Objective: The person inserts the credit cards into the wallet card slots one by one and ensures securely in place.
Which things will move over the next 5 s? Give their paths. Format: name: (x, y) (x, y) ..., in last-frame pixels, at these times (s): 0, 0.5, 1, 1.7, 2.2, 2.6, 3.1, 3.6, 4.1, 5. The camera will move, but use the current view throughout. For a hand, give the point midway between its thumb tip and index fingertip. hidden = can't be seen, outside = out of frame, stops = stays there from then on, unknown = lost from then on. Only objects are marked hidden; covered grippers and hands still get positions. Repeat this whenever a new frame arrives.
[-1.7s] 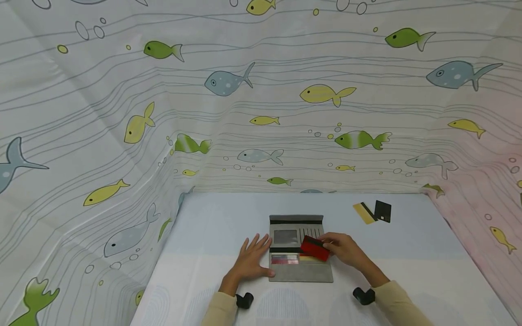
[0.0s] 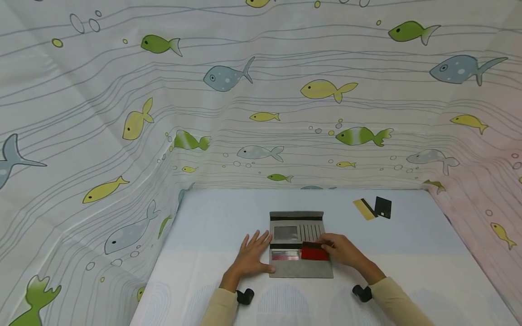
right hand: (315, 248) (314, 248) (314, 248) (314, 254) (314, 257) (314, 260) (315, 262) (315, 263) (315, 261) (384, 214)

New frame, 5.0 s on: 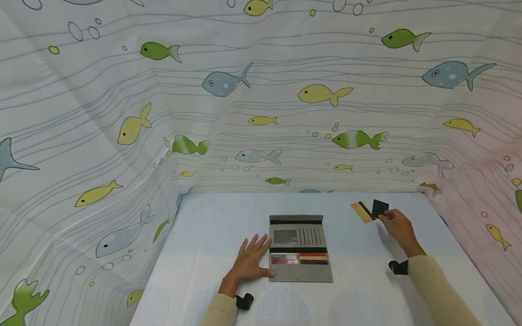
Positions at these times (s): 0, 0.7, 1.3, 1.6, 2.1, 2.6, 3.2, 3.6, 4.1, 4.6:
black card: (380, 210) (380, 210) (379, 210) (378, 209) (378, 208) (379, 208) (376, 207) (366, 212) (350, 224) (341, 232)
right hand: (380, 216) (381, 217) (379, 219) (379, 220) (380, 220) (388, 217) (387, 210) (374, 215) (360, 223) (350, 228)

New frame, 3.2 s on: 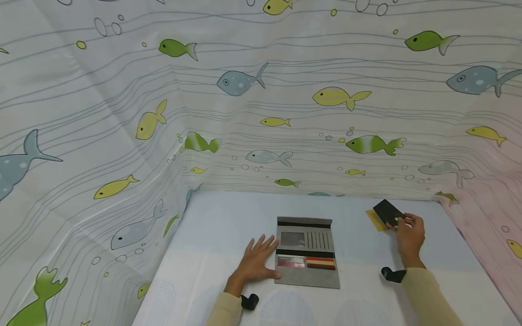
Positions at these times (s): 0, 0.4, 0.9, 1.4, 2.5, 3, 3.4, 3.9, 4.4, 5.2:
black card: (389, 214) (378, 219) (361, 230) (352, 238) (344, 238) (341, 238) (339, 236) (339, 241) (335, 241) (332, 241)
right hand: (400, 217) (386, 222) (371, 230) (360, 234) (349, 234) (344, 233) (340, 230) (344, 238) (335, 239) (331, 241)

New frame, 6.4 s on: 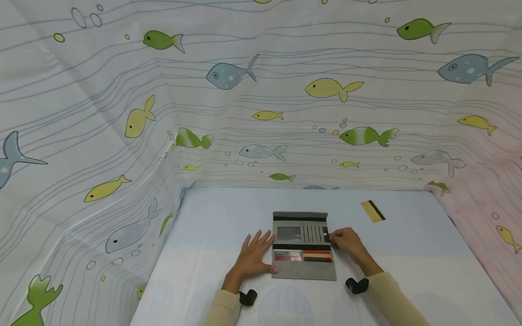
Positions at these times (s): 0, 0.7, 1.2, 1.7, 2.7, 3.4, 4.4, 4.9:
gold card with black stripe: (373, 211) (373, 211) (373, 211) (373, 211) (373, 210) (380, 212) (350, 224) (339, 231)
right hand: (327, 240) (328, 250) (329, 246) (374, 211) (376, 215) (387, 210) (357, 224) (345, 228)

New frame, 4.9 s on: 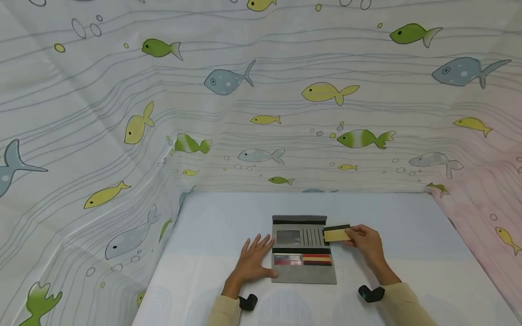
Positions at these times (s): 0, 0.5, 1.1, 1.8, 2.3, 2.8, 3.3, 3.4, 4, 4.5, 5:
gold card with black stripe: (338, 234) (331, 235) (328, 234) (328, 234) (328, 236) (325, 237) stops
right hand: (343, 230) (336, 231) (332, 230) (332, 231) (331, 235) (327, 238) (322, 237) stops

